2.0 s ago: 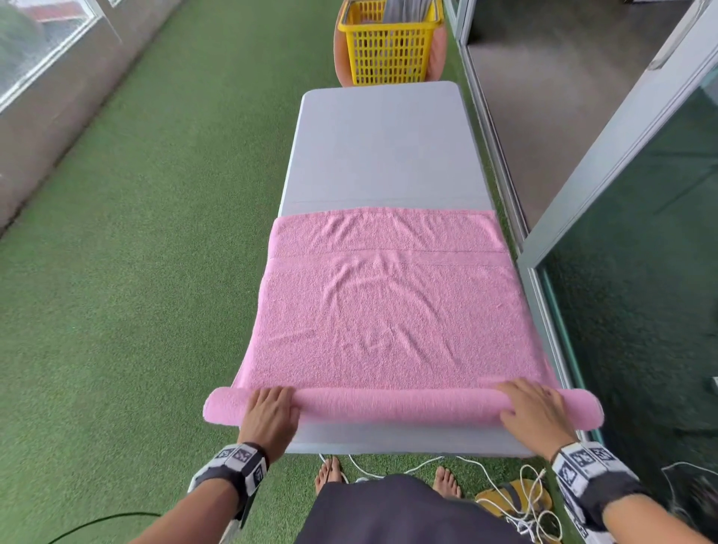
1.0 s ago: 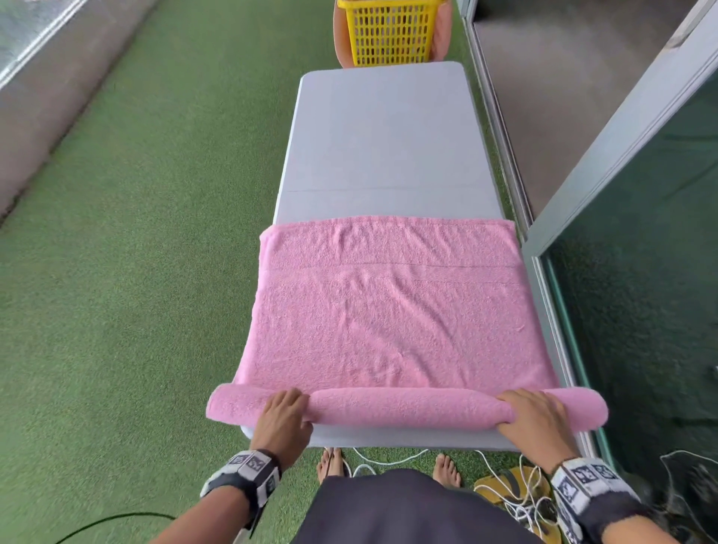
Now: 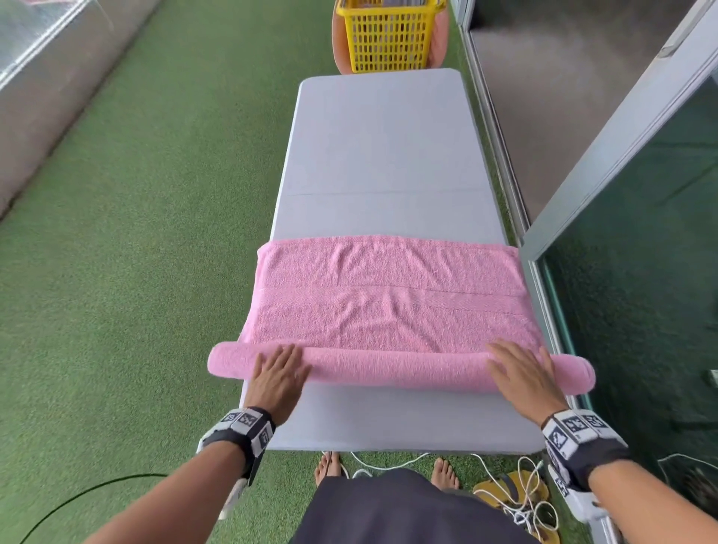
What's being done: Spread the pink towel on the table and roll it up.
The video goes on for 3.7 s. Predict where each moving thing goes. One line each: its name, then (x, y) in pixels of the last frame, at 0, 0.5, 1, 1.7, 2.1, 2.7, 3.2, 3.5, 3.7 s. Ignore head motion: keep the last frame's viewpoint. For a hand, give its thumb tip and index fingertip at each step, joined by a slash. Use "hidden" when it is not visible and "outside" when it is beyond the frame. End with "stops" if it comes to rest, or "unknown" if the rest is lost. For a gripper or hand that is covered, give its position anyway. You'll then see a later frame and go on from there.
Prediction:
pink towel: (395, 317) (395, 332) (400, 355) (399, 362) (398, 374) (397, 332) (387, 315) (390, 309) (393, 371)
left hand: (307, 365)/(297, 341) (302, 365)/(298, 341) (309, 386)/(307, 370) (297, 366)/(299, 347) (303, 400)/(303, 378) (303, 335)/(309, 316) (289, 339)/(290, 314) (360, 396)/(342, 399) (392, 416)/(373, 426)
right hand: (488, 359)/(485, 344) (487, 367)/(480, 345) (493, 407)/(484, 379) (494, 381)/(487, 347) (495, 406)/(485, 369) (488, 332)/(480, 311) (482, 357)/(488, 332) (419, 397)/(447, 380) (394, 395)/(429, 384)

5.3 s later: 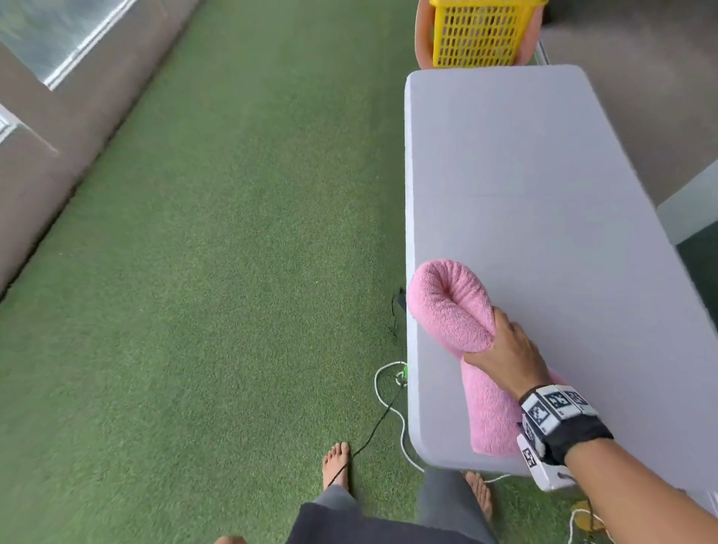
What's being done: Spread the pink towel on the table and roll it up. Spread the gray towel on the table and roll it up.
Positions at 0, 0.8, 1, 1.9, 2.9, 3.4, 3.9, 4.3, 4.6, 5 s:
pink towel: (471, 337) (461, 317) (452, 300) hidden hidden hidden hidden (469, 60) (477, 64) (477, 64)
right hand: (460, 355)/(493, 313) (432, 318)/(471, 283) (423, 298)/(461, 264) unknown

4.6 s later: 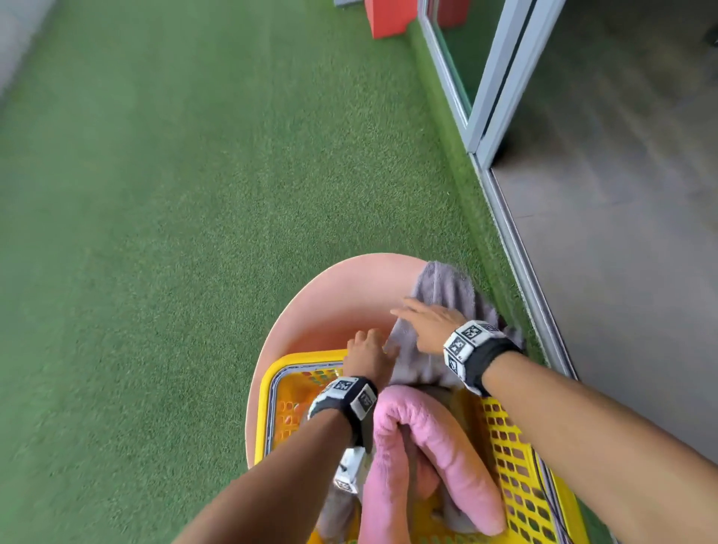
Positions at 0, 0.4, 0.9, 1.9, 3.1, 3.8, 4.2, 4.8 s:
large gray towel: (443, 320) (462, 348) (641, 480) outside outside outside outside outside
left hand: (395, 349)/(383, 343) (435, 338)/(430, 339) outside unknown
right hand: (425, 333)/(393, 309) (467, 326)/(453, 322) outside unknown

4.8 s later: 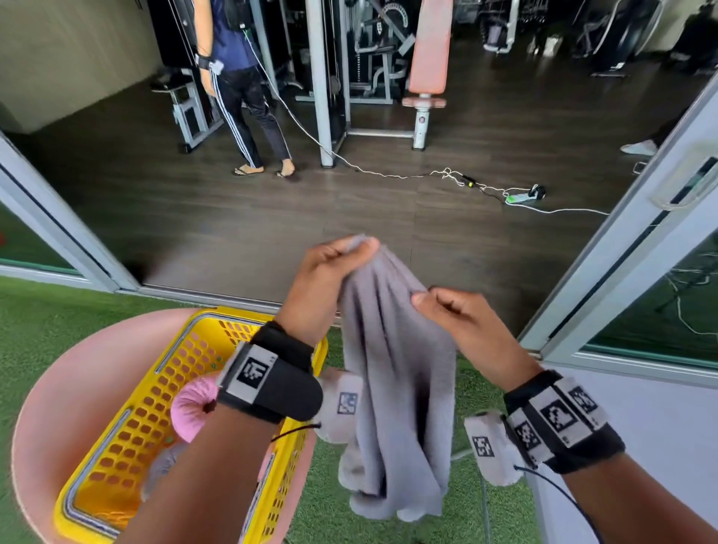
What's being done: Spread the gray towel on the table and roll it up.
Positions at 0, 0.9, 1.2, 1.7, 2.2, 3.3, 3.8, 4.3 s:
large gray towel: (398, 381) (386, 377) (406, 401) (419, 392) (460, 404) outside outside outside
left hand: (378, 247)/(383, 256) (370, 231)/(372, 246) (420, 291)/(431, 303) (412, 268)/(418, 280) (450, 318)/(452, 335) (513, 535)/(521, 533) outside outside
right hand: (416, 294)/(440, 321) (406, 290)/(418, 320) (408, 261)/(421, 295) (416, 266)/(435, 300) (454, 314)/(484, 340) outside outside outside

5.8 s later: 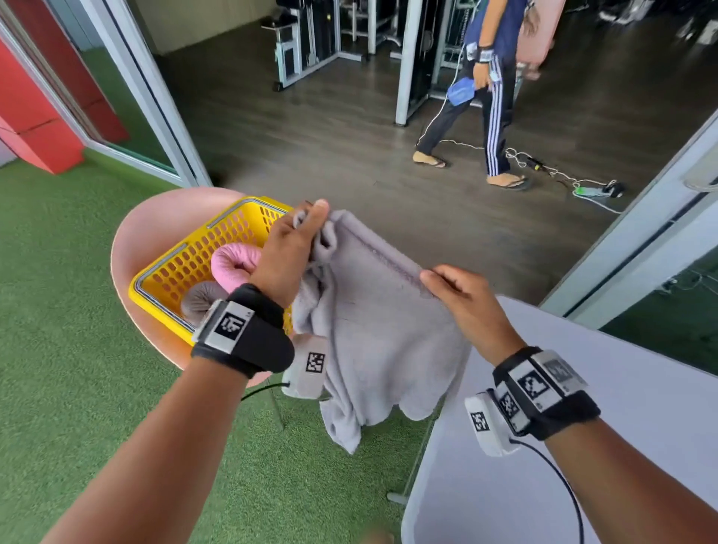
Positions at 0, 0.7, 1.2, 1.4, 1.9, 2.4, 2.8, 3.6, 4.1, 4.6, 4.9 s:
large gray towel: (381, 325) (370, 308) (375, 305) (418, 359) (579, 443) (584, 449) (595, 447) outside outside outside outside
left hand: (329, 205)/(327, 238) (329, 215)/(327, 235) (359, 301)/(337, 276) (411, 435)/(417, 427) outside outside outside outside outside outside outside
right hand: (422, 272)/(428, 293) (443, 273)/(477, 273) (457, 197)/(449, 191) (532, 274)/(517, 277) outside outside/(717, 452) outside outside outside outside outside

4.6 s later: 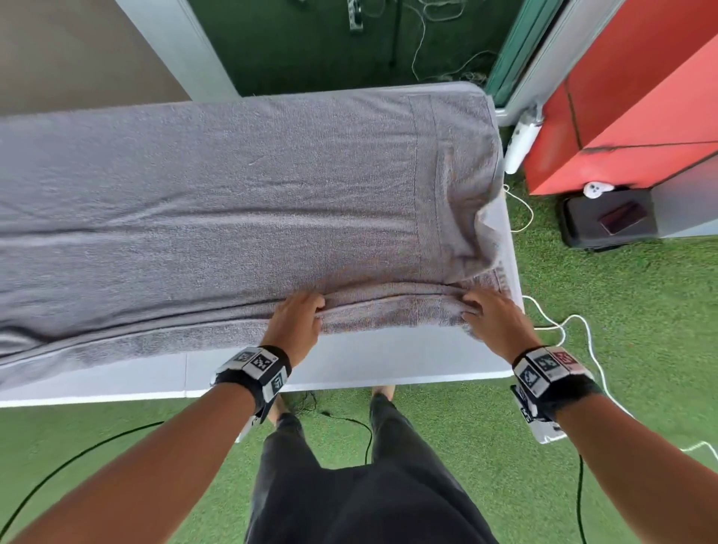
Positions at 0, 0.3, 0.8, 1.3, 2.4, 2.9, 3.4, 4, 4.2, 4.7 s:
large gray towel: (252, 219) (239, 225) (203, 265) (154, 268) (132, 270) (214, 265) (214, 265) (214, 265) (214, 265) hidden
left hand: (318, 319)/(321, 309) (319, 360)/(324, 361) (287, 428)/(301, 417) (24, 421)/(42, 412) outside outside unknown
right hand: (467, 312)/(463, 299) (479, 365)/(472, 363) (411, 447)/(406, 432) (113, 423)/(117, 413) (26, 457)/(30, 448) (113, 447)/(121, 445) unknown

